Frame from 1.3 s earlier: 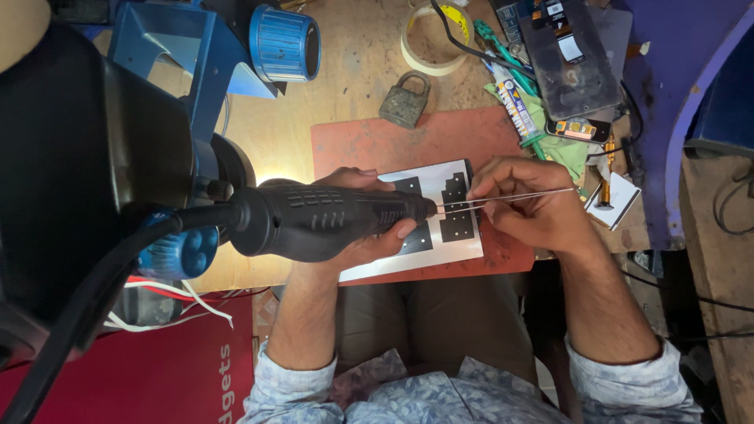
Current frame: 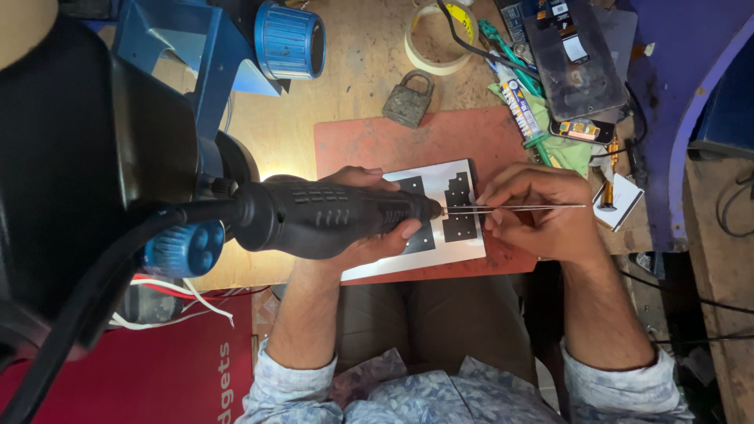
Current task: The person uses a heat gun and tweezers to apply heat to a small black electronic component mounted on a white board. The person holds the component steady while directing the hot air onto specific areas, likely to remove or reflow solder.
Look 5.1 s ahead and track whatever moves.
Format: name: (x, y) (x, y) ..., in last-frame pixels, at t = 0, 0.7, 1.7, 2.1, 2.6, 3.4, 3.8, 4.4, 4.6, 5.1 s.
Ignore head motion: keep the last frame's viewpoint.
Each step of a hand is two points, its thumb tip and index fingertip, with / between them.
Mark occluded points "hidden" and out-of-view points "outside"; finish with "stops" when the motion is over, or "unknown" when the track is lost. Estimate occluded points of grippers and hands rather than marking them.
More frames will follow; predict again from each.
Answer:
black heat gun: (336, 217) (339, 218) (342, 219) (342, 219) (352, 211) (365, 206) (357, 203) (349, 208) stops
left hand: (415, 224)/(382, 175) (417, 228)/(386, 180) (420, 228)/(390, 183) (419, 228)/(389, 183) (428, 226)/(392, 149) (434, 228)/(410, 181) (429, 226)/(411, 184) (421, 219)/(396, 177) (422, 225)/(401, 181) (422, 218)/(396, 180)

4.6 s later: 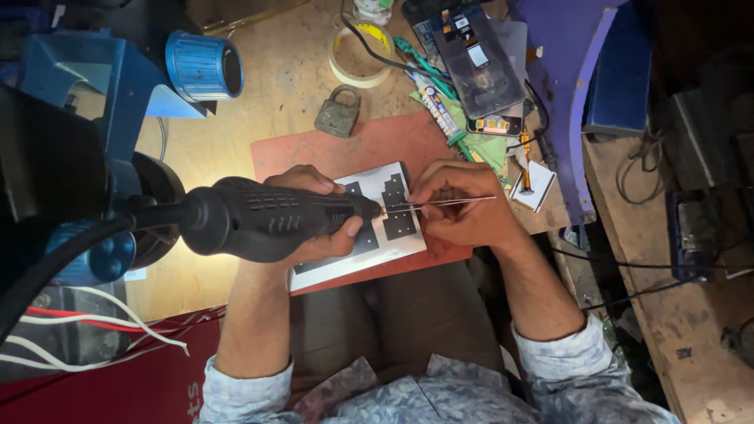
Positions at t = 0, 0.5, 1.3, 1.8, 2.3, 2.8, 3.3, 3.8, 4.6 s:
metal tweezers: (441, 203) (442, 200) (442, 197) (443, 195) (441, 196) (439, 197) (439, 194) (498, 167) (446, 189)
right hand: (426, 214)/(421, 200) (429, 213)/(424, 201) (431, 211)/(423, 199) (432, 207)/(425, 195) (430, 209)/(422, 195) (430, 209)/(420, 196) (431, 207)/(420, 198) (481, 173)/(472, 162) (465, 202)/(452, 179)

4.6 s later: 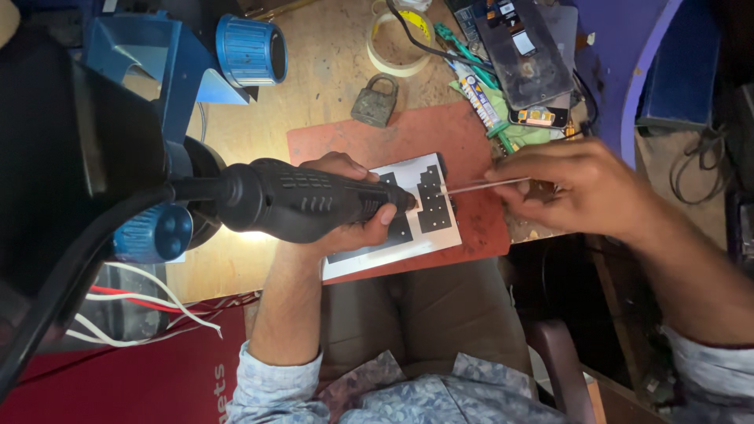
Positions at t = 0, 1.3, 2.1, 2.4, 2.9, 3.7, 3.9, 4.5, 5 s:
black heat gun: (315, 201) (313, 205) (316, 201) (318, 203) (318, 201) (306, 222) (312, 224) (316, 223) (318, 222)
metal tweezers: (485, 185) (470, 194) (472, 194) (471, 194) (461, 194) (466, 205) (472, 211) (477, 206) (479, 206)
left hand: (390, 207)/(357, 170) (390, 210)/(359, 171) (392, 208)/(360, 168) (392, 208)/(363, 170) (392, 209)/(361, 170) (388, 226)/(354, 187) (396, 226)/(360, 189) (400, 226)/(368, 190) (400, 227)/(369, 189)
right hand: (505, 198)/(492, 175) (490, 206)/(485, 191) (490, 205)/(488, 189) (489, 205)/(484, 189) (489, 203)/(477, 184) (497, 214)/(485, 200) (507, 222)/(488, 206) (505, 214)/(494, 197) (507, 216)/(494, 199)

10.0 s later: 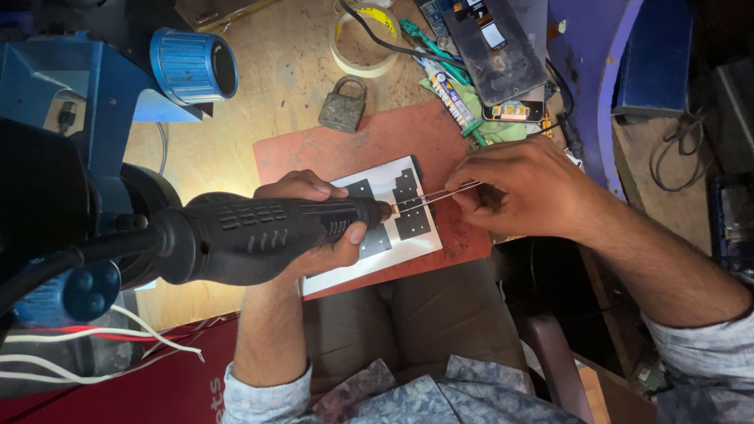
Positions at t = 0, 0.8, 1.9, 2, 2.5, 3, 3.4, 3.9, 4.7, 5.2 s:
black heat gun: (269, 232) (268, 232) (266, 236) (266, 236) (259, 236) (252, 232) (252, 234) (249, 236) stops
metal tweezers: (439, 196) (442, 195) (439, 193) (439, 193) (440, 190) (437, 196) (435, 198) (431, 193) (414, 219) (419, 227)
left hand: (360, 226)/(323, 190) (360, 227)/(324, 189) (359, 228)/(323, 192) (358, 228)/(322, 191) (357, 224)/(315, 188) (352, 210)/(301, 173) stops
right hand: (470, 207)/(455, 186) (471, 206)/(454, 185) (463, 202)/(454, 183) (466, 201)/(456, 185) (465, 196)/(458, 183) (461, 202)/(454, 187) (462, 203)/(455, 189) (463, 197)/(437, 175) (456, 218)/(408, 200) (458, 228)/(407, 207)

